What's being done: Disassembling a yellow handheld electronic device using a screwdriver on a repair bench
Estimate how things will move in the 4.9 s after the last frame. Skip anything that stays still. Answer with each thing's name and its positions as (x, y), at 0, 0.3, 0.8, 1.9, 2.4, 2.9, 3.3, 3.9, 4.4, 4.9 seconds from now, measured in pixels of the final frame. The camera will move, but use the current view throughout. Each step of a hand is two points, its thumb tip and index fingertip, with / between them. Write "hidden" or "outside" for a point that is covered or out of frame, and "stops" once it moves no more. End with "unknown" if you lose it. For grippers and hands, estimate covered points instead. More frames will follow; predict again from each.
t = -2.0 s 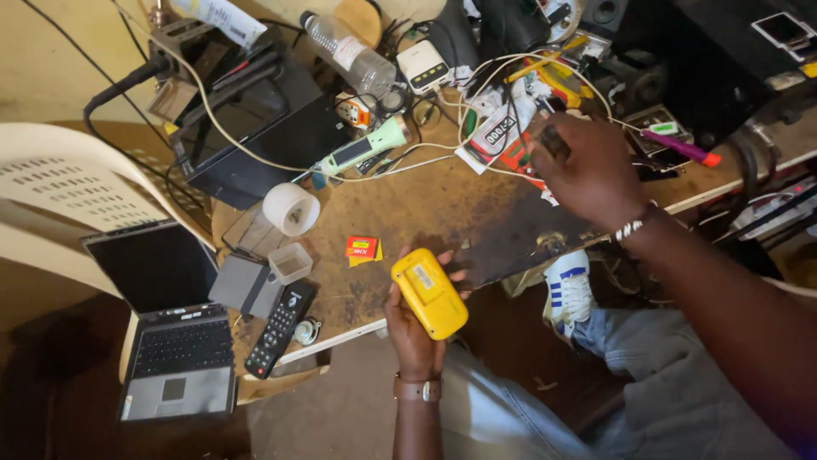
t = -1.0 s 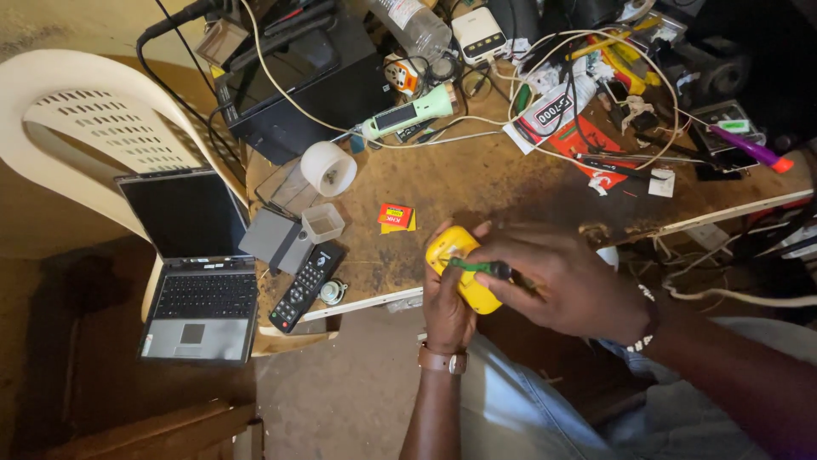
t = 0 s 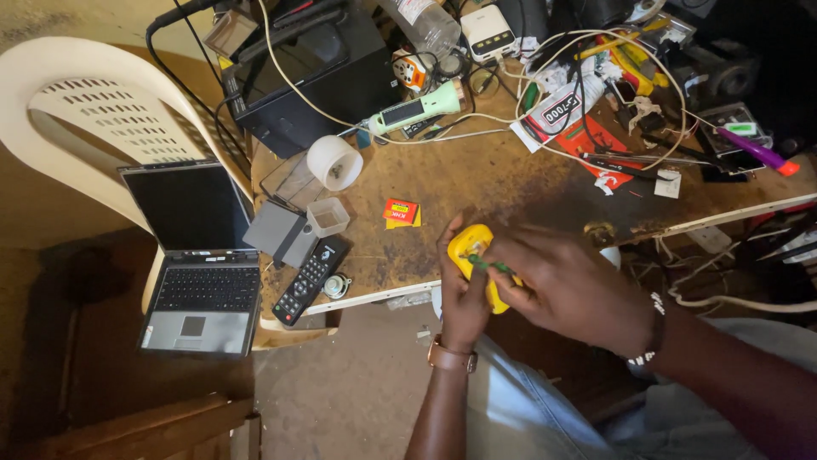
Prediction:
yellow handheld radio with keypad: (480, 266) (488, 271) (489, 272) (494, 272) (493, 275) (492, 273) stops
green screwdriver with black cap: (488, 264) hidden hidden (488, 257) (480, 252) (477, 250) (513, 233) (579, 170) (620, 130) (620, 130)
green screwdriver with black cap: (529, 96) (529, 96) (529, 96) (529, 96) (529, 96) (529, 96) (529, 96) hidden hidden (546, 75)
left hand: (472, 256)/(449, 220) (486, 265)/(459, 220) (489, 266)/(461, 223) (488, 263)/(464, 225) (494, 261)/(469, 230) (493, 265)/(467, 236) (498, 252)/(469, 221) (487, 255)/(468, 232) stops
right hand: (487, 267)/(475, 257) (489, 263)/(478, 262) (484, 261)/(457, 256) (481, 292)/(449, 232) (473, 240)/(457, 236) (474, 250)/(452, 231) (519, 226)/(498, 229) (591, 111)/(584, 100) (526, 113)/(555, 69) (537, 92)/(551, 86)

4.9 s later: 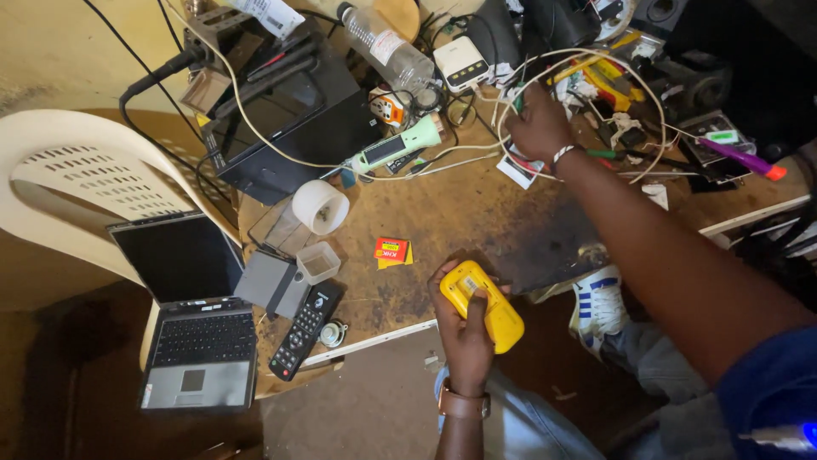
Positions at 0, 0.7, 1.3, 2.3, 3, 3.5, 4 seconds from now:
yellow handheld radio with keypad: (483, 307) (482, 306) (480, 317) (428, 387) (435, 384) (416, 377) (421, 369)
green screwdriver with black cap: (520, 102) (564, 128) (539, 235) (492, 342) (499, 348) (525, 312) (531, 283)
left hand: (482, 290)/(460, 267) (481, 290)/(461, 267) (482, 302)/(462, 268) (409, 374)/(417, 341) (418, 372)/(426, 338) (397, 363)/(400, 327) (396, 359)/(398, 310)
right hand: (512, 118)/(525, 112) (577, 124)/(566, 129) (548, 211)/(529, 222) (464, 366)/(461, 351) (475, 371)/(479, 366) (502, 340)/(517, 328) (514, 314)/(534, 298)

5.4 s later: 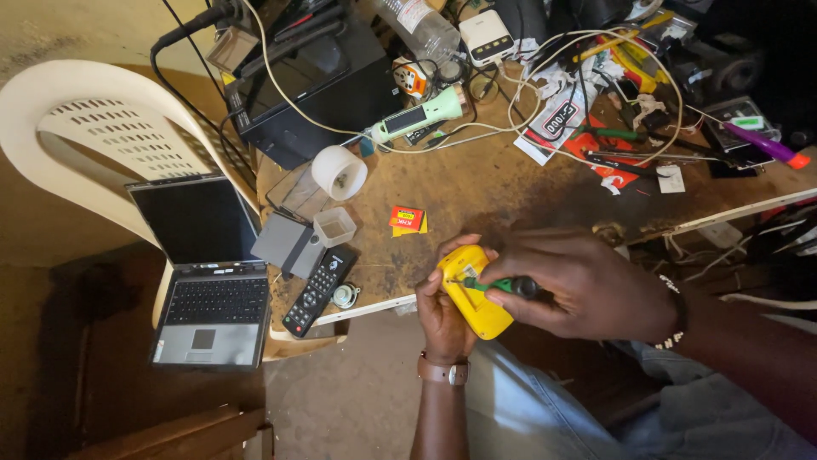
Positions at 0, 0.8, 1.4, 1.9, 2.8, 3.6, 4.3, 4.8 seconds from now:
yellow handheld radio with keypad: (476, 291) (479, 287) (487, 293) (487, 293) (490, 295) (490, 294) (487, 294) (497, 309)
green screwdriver with black cap: (498, 285) (493, 272) (491, 270) (488, 268) (475, 267) (476, 266) (492, 249) (524, 249)
left hand: (436, 274)/(474, 242) (429, 258)/(470, 235) (441, 251)/(478, 244) (443, 253)/(475, 244) (443, 259)/(474, 253) (445, 252)/(475, 252) (437, 259)/(472, 245) (451, 265)/(505, 256)
right hand: (493, 301)/(486, 282) (494, 285)/(490, 274) (471, 268)/(448, 267) (482, 291)/(462, 274) (484, 269)/(440, 236) (478, 261)/(455, 255) (504, 263)/(479, 242) (515, 269)/(502, 246)

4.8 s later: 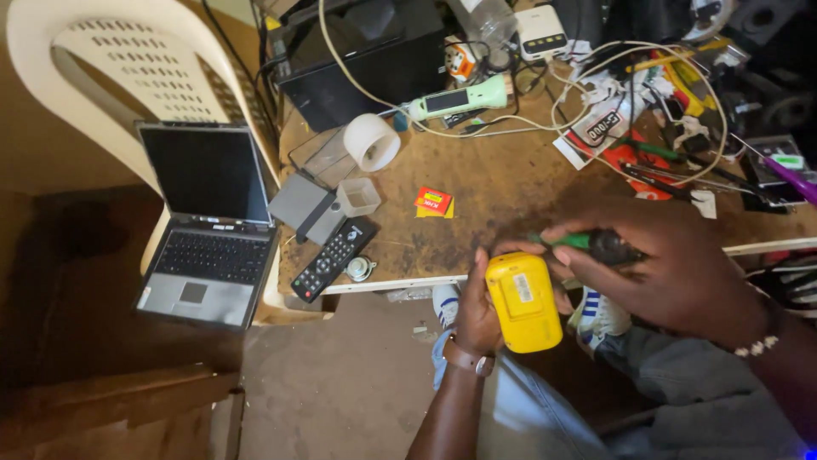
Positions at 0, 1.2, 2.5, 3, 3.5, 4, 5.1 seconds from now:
yellow handheld radio with keypad: (523, 302) (531, 299) (529, 285) stops
green screwdriver with black cap: (577, 241) (529, 299) (503, 265) (502, 267) (521, 265) (529, 250) (555, 253)
left hand: (483, 251)/(539, 250) (486, 248)/(542, 245) (497, 252)/(511, 240) (487, 249)/(512, 240) (490, 246)/(519, 239) stops
right hand: (564, 261)/(553, 236) (534, 312)/(532, 290) (510, 259)/(488, 247) (514, 267)/(500, 263) (526, 285)/(509, 274) (526, 260)/(508, 244) (537, 275)/(535, 258)

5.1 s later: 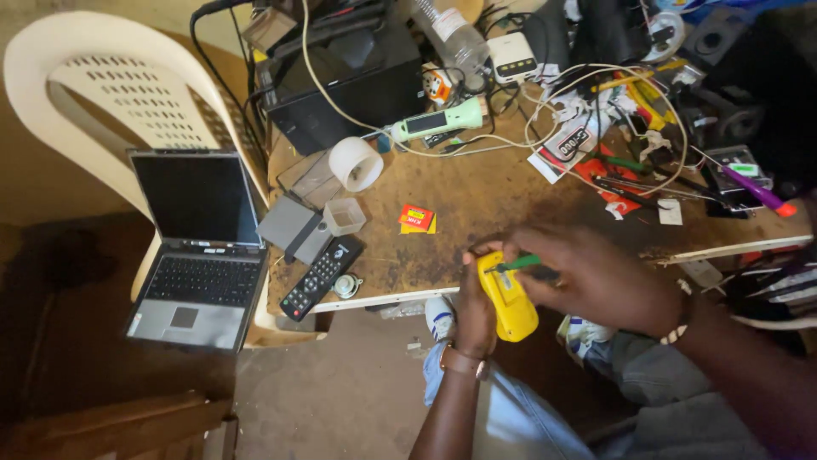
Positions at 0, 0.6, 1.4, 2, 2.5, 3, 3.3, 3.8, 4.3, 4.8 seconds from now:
yellow handheld radio with keypad: (508, 296) (481, 275) (466, 285) (462, 267) (458, 270) (479, 253) (470, 269) (470, 272) (468, 276) (462, 267)
green screwdriver with black cap: (523, 262) (531, 190) (541, 194) stops
left hand: (466, 256)/(501, 249) (454, 254)/(456, 234) (457, 248)/(438, 258) (463, 249)/(430, 223) (421, 263)/(443, 214) (444, 253)/(446, 213) (476, 276)/(474, 218) (468, 281)/(468, 218) (434, 283)/(463, 213) (472, 262)/(422, 228)
right hand: (513, 284)/(510, 268) (537, 218)/(534, 197) (503, 312)/(479, 282) (493, 306)/(478, 275) (486, 325)/(472, 272) (496, 307)/(488, 236) (497, 322)/(468, 264) (505, 316)/(479, 261) (502, 324)/(487, 275) (499, 308)/(480, 266)

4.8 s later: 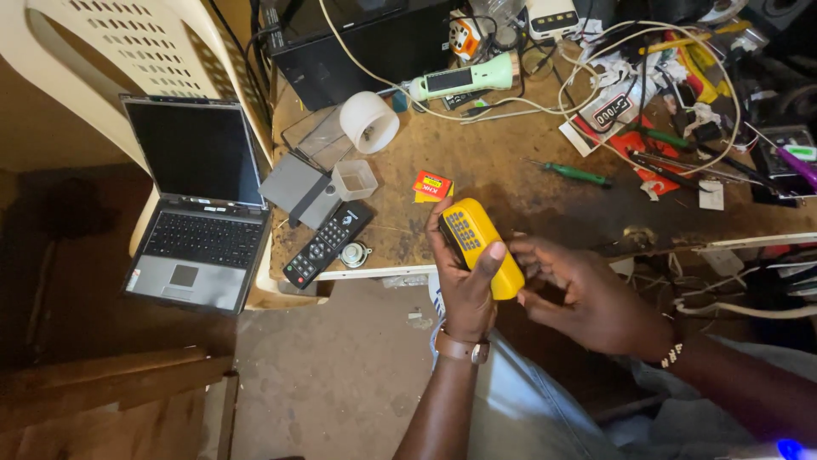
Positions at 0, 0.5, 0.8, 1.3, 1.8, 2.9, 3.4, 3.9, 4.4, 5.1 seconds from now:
yellow handheld radio with keypad: (483, 249) (485, 250) (499, 258) (512, 264) (536, 241) (528, 257) (496, 258) (495, 259) (504, 268) (528, 261)
left hand: (495, 245)/(440, 203) (498, 245)/(445, 208) (476, 246)/(454, 211) (485, 250)/(495, 217) (525, 261)/(485, 187) (512, 254)/(473, 192) (465, 229)/(470, 201) (465, 229)/(469, 201) (477, 237)/(496, 213) (485, 253)/(487, 204)
right hand: (520, 296)/(502, 249) (522, 297)/(499, 253) (528, 302)/(516, 270) (534, 284)/(526, 272) (569, 251)/(552, 225) (567, 236)/(516, 277) (539, 291)/(510, 260) (535, 297)/(508, 263) (534, 305)/(507, 285) (534, 281)/(534, 236)

